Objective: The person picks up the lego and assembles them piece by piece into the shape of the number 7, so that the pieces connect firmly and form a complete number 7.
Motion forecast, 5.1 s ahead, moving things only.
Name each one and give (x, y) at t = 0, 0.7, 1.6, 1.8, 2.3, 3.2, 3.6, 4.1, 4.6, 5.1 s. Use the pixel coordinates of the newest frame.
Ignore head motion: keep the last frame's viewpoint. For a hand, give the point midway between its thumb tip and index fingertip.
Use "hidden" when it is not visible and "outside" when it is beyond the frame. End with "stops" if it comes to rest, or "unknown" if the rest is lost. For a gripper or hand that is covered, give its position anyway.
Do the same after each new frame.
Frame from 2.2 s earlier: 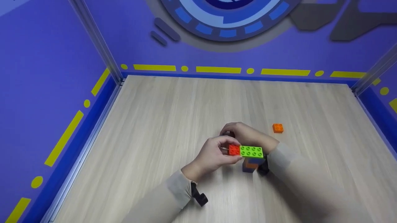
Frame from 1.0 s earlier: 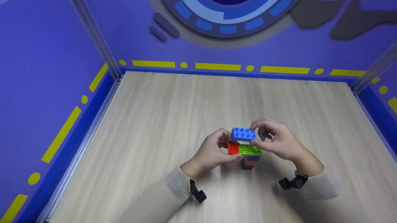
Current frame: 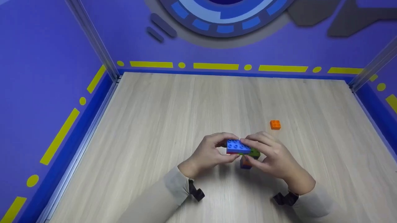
right hand: (244, 150) (243, 148) (243, 150) (243, 150) (242, 150) (254, 146) (279, 125) (278, 133) (277, 133) (273, 129)

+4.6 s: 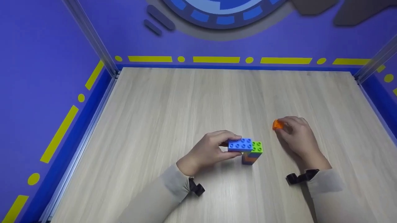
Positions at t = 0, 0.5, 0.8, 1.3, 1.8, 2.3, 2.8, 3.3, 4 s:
long blue lego brick: (240, 145) (240, 145) (239, 145) (239, 144) (240, 145) (240, 145) (240, 145) (239, 141) (237, 124)
small orange lego brick: (277, 125) (275, 121) (267, 124) (261, 136) (260, 142) (259, 145) (259, 145) (258, 142) (254, 125)
blue, orange and green lego stack: (252, 155) (252, 155) (252, 155) (252, 155) (252, 155) (252, 155) (252, 155) (252, 156) (251, 144)
small red lego brick: hidden hidden hidden hidden hidden hidden hidden (232, 149) (232, 129)
left hand: (242, 149) (242, 150) (242, 150) (242, 149) (242, 149) (242, 149) (243, 149) (240, 145) (235, 128)
right hand: (279, 127) (275, 124) (268, 128) (263, 140) (261, 146) (259, 147) (257, 145) (257, 142) (258, 133)

